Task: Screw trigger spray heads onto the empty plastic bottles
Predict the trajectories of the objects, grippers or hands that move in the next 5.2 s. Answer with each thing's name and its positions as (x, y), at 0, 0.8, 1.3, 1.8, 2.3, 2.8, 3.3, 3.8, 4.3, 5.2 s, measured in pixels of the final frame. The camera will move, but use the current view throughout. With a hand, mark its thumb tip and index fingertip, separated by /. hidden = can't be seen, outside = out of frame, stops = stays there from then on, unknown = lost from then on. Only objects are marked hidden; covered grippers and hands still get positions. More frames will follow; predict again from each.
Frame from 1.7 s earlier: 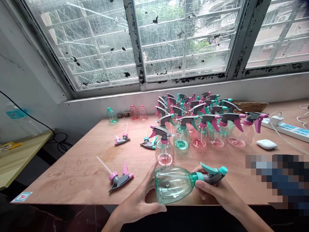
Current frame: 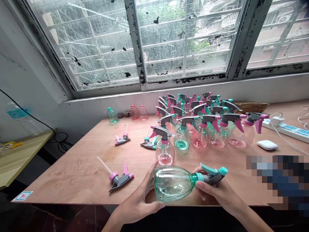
right hand: (197, 180)/(193, 176) (196, 182)/(192, 178) (195, 183)/(192, 180) (196, 182)/(194, 185) (195, 183)/(192, 182) (195, 183)/(193, 185) (195, 183)/(191, 181) (195, 183)/(191, 181) (195, 183)/(192, 183) (195, 184)/(191, 180)

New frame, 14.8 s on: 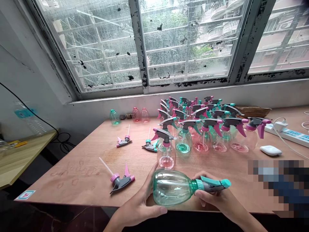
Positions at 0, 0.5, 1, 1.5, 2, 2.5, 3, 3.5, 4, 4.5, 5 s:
left hand: (164, 212)/(157, 165) (163, 207)/(157, 164) (164, 205)/(156, 163) (164, 210)/(158, 165) (165, 210)/(156, 164) (165, 209)/(157, 163) (164, 206)/(156, 163) (163, 203)/(156, 163) (164, 204)/(154, 162) (164, 208)/(154, 163) (165, 207)/(157, 164)
right hand: (195, 190)/(194, 184) (195, 190)/(193, 184) (195, 190)/(194, 186) (195, 191)/(194, 186) (195, 191)/(193, 187) (195, 192)/(195, 190) stops

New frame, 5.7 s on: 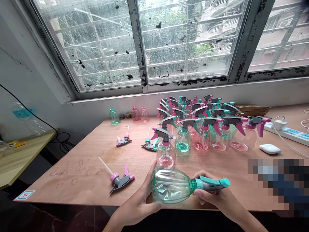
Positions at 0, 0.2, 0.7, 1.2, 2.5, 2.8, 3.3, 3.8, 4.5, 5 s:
left hand: (163, 204)/(156, 163) (166, 212)/(156, 163) (165, 210)/(155, 162) (163, 206)/(155, 163) (164, 208)/(157, 163) (163, 204)/(156, 162) (161, 197)/(155, 162) (168, 204)/(157, 160) (163, 197)/(154, 160) (165, 205)/(157, 162)

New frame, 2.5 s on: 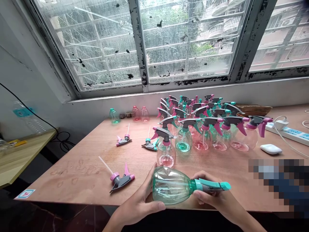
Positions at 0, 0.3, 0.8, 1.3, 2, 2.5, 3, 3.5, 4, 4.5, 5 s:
left hand: (164, 208)/(157, 163) (163, 203)/(156, 162) (161, 197)/(156, 161) (168, 204)/(157, 159) (163, 197)/(154, 160) (165, 204)/(157, 162) (165, 205)/(159, 164) (167, 210)/(159, 163) (166, 207)/(158, 162) (163, 203)/(156, 162) (164, 201)/(156, 162)
right hand: (194, 191)/(193, 186) (194, 190)/(194, 188) (196, 188)/(195, 184) (197, 185)/(196, 181) (196, 187)/(194, 181) (198, 185)/(197, 185) (196, 185)/(194, 180) (196, 186)/(194, 180) stops

